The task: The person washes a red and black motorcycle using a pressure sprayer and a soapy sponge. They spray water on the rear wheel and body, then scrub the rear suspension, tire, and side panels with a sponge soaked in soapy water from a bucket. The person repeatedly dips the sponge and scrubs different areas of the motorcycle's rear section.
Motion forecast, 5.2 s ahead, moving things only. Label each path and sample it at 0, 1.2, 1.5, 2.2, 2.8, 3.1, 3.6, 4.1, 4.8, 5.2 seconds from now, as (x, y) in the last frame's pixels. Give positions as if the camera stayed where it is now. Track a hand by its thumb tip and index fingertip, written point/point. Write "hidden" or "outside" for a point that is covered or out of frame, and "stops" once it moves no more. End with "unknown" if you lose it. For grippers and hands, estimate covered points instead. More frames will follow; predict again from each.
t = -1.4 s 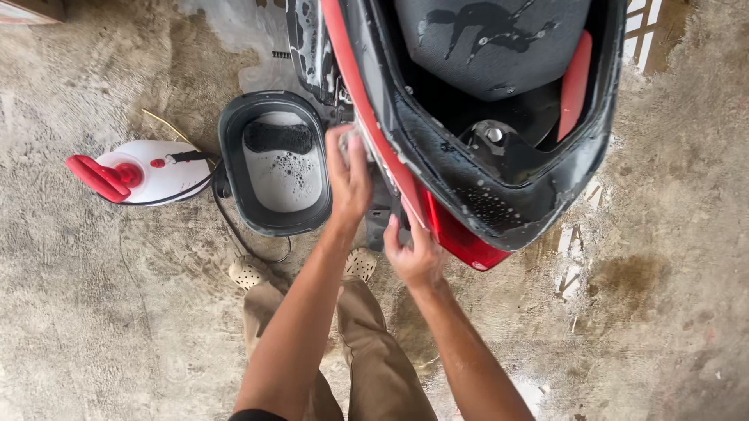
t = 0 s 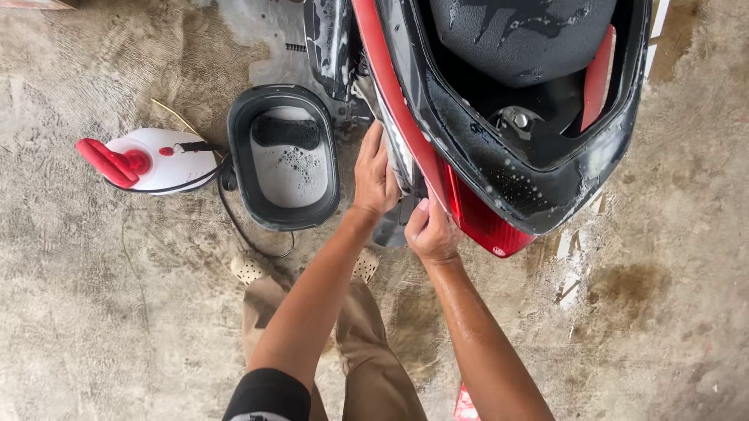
grey wash cloth: (387, 150) (370, 185) (372, 175) (303, 202) (304, 195) (304, 180) (322, 180) (322, 175) (352, 207) (370, 227)
left hand: (392, 162)/(390, 130) (363, 181)/(379, 191) (377, 172)/(385, 176) (294, 197)/(313, 201) (299, 198)/(296, 199) (320, 194)/(303, 180) (321, 190)/(318, 177) (319, 181)/(332, 182) (391, 176)/(413, 178) (378, 208)/(393, 211)
right hand: (425, 199)/(430, 175) (423, 208)/(431, 182) (426, 205)/(433, 181) (386, 211)/(396, 195) (325, 202)/(326, 198) (322, 192)/(329, 180) (329, 185)/(336, 182) (313, 192)/(320, 178) (399, 210)/(419, 189) (404, 204)/(421, 181)

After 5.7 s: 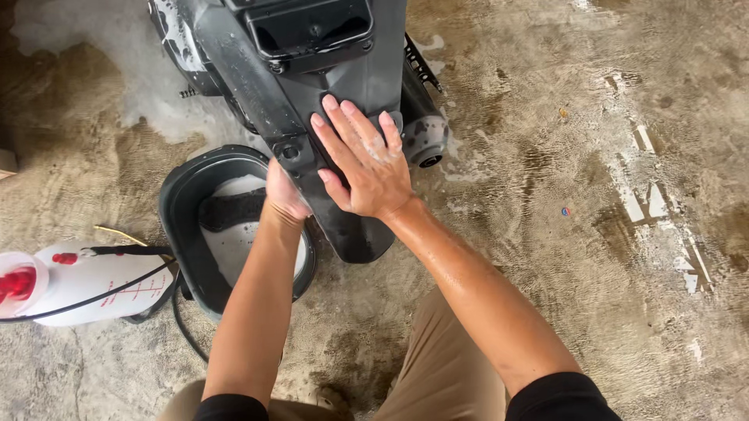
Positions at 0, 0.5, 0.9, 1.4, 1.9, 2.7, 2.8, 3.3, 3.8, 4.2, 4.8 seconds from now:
grey wash cloth: hidden hidden hidden hidden (346, 258) (327, 239) (323, 232) (299, 191) (264, 136) (329, 232) (285, 163)
left hand: (296, 135)/(323, 126) (326, 176)/(355, 164) (321, 168)/(343, 151) (289, 140)/(313, 136) (340, 201)/(375, 212) (307, 213)/(336, 206) (297, 204)/(324, 189) (286, 176)/(298, 153) (257, 134)/(262, 107) (313, 213)/(330, 202) (266, 145)/(267, 121)

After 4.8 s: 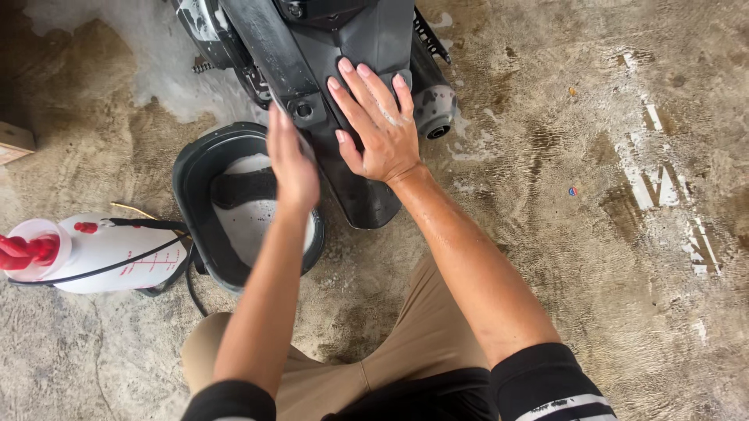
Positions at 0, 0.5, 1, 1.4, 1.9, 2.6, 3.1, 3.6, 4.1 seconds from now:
grey wash cloth: (298, 138) (314, 167) (314, 159) (314, 152) hidden hidden (285, 217) (258, 252) (279, 281)
left hand: (281, 118)/(281, 94) (250, 141)/(330, 117) (298, 152)/(328, 144) (286, 131)/(322, 115) (327, 182)/(350, 189) (312, 171)/(344, 168) (291, 217)/(293, 215) (259, 254)/(256, 256) (294, 284)/(271, 276)
right hand: (342, 128)/(335, 80) (342, 125)/(337, 77) (345, 126)/(342, 78) (347, 128)/(342, 81) (343, 131)/(339, 84) (340, 133)/(339, 90) (315, 174)/(312, 141) (273, 271)/(278, 262) (300, 298)/(309, 291)

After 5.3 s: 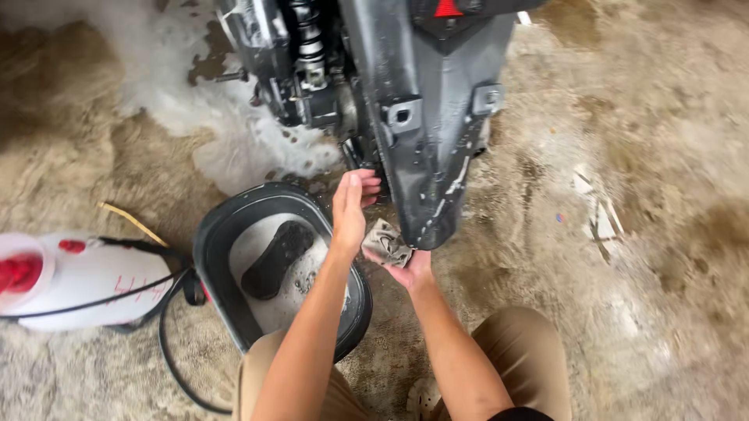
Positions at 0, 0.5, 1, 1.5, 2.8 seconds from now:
grey wash cloth: (387, 244) (459, 209) hidden hidden hidden
left hand: (353, 180)/(370, 180) (406, 202)/(394, 186) (435, 161)/(401, 126) (441, 167)/(417, 135) (442, 166)/(417, 134)
right hand: (416, 228)/(392, 225) (466, 175)/(438, 171) (460, 118)/(404, 130) (507, 63)/(439, 81) (469, 110)/(416, 122)

